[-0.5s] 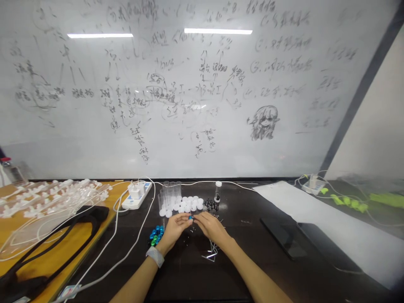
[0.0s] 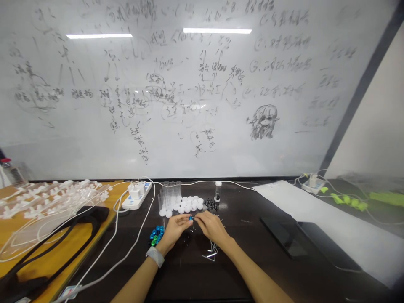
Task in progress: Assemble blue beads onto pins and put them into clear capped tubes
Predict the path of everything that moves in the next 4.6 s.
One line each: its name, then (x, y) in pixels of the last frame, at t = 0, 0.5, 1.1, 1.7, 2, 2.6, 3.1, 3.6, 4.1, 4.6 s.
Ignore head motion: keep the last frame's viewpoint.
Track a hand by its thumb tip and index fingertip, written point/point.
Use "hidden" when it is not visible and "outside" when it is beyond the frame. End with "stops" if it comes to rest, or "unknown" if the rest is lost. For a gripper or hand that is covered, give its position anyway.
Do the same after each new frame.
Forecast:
small black pin: hidden hidden hidden hidden hidden (204, 205) (195, 215) stops
right hand: (197, 219)/(195, 220) (197, 219)/(195, 220) (198, 218)/(196, 220) (203, 227)/(202, 229) (208, 214)/(207, 214) (204, 204)/(204, 205) (196, 214)/(194, 211) (194, 217)/(197, 213) (195, 215)/(196, 215) (196, 213)/(195, 215)

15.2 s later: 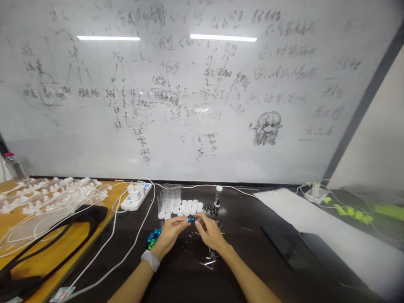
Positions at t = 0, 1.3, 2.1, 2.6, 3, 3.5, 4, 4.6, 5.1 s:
blue bead: (191, 219) (191, 219) (191, 221) (191, 220) (191, 220) (191, 220) (190, 222) (195, 226) (199, 226)
left hand: (188, 222)/(188, 219) (188, 222)/(188, 219) (188, 222)/(188, 219) (188, 222)/(188, 218) (188, 222)/(189, 219) (188, 222)/(188, 218) (191, 225)/(190, 220) (188, 219)/(188, 222) (174, 214)/(165, 209)
right hand: (197, 222)/(194, 218) (197, 221)/(195, 218) (197, 222)/(194, 223) (197, 222)/(195, 221) (196, 223)/(194, 220) (196, 222)/(194, 221) (194, 224)/(192, 224) (199, 215)/(197, 220) (201, 213)/(199, 219)

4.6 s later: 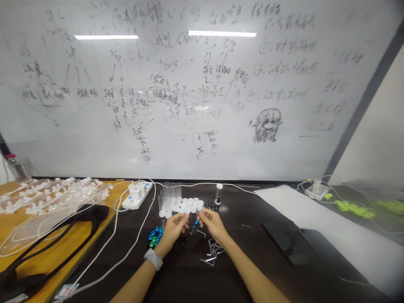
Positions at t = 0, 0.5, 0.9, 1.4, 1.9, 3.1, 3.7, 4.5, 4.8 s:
blue bead: (196, 224) (199, 223) (200, 223) (202, 220) (203, 209) (191, 216) (185, 220) (181, 220) (181, 220)
small black pin: (198, 220) (201, 219) (201, 219) (203, 217) (206, 208) hidden hidden hidden hidden
clear plastic tube: (170, 200) (170, 202) (171, 203) (182, 214) (190, 215) stops
left hand: (189, 217)/(189, 219) (174, 212)/(166, 207) (175, 211)/(168, 205) (185, 215)/(181, 215) (187, 220)/(188, 212) (187, 220)/(188, 213) (190, 222)/(191, 214) (187, 219)/(186, 213) (188, 220)/(187, 214)
right hand: (200, 213)/(198, 217) (201, 211)/(200, 216) (201, 210)/(200, 216) (206, 208)/(205, 205) (215, 203)/(215, 203) (203, 212)/(200, 211) (204, 210)/(195, 216) (208, 214)/(204, 215) (207, 212)/(200, 212)

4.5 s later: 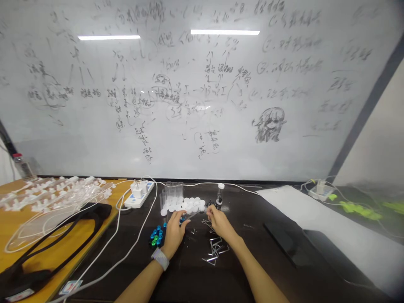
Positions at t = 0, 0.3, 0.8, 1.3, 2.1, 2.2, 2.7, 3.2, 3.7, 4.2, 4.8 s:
blue bead: (182, 220) (183, 220) (184, 222) (184, 222) hidden hidden hidden hidden hidden (223, 200) (225, 202)
clear plastic tube: (189, 216) (192, 216) (191, 217) (186, 215) (187, 215) (187, 214) (187, 214) (187, 217) (188, 214) (226, 193) (226, 196)
white tube cap: hidden hidden hidden (201, 209) (195, 205) (191, 203) (185, 204) (187, 208) (191, 206) (228, 185) (228, 186)
left hand: (188, 219)/(187, 212) (189, 220)/(189, 214) (191, 221)/(190, 214) (191, 221)/(187, 215) (191, 221)/(189, 215) (191, 221)/(189, 215) (190, 221)/(189, 214) (190, 221)/(189, 214) (189, 222)/(191, 215) (193, 222)/(190, 215) (179, 211)/(179, 209)
right hand: (210, 214)/(206, 215) (208, 212)/(201, 211) (207, 209)/(205, 209) (203, 214)/(201, 208) (195, 208)/(194, 201) (194, 206)/(191, 199) (189, 206)/(181, 202) (189, 207)/(181, 202) (187, 216)/(188, 202) (223, 193)/(225, 189) (225, 195)/(231, 190)

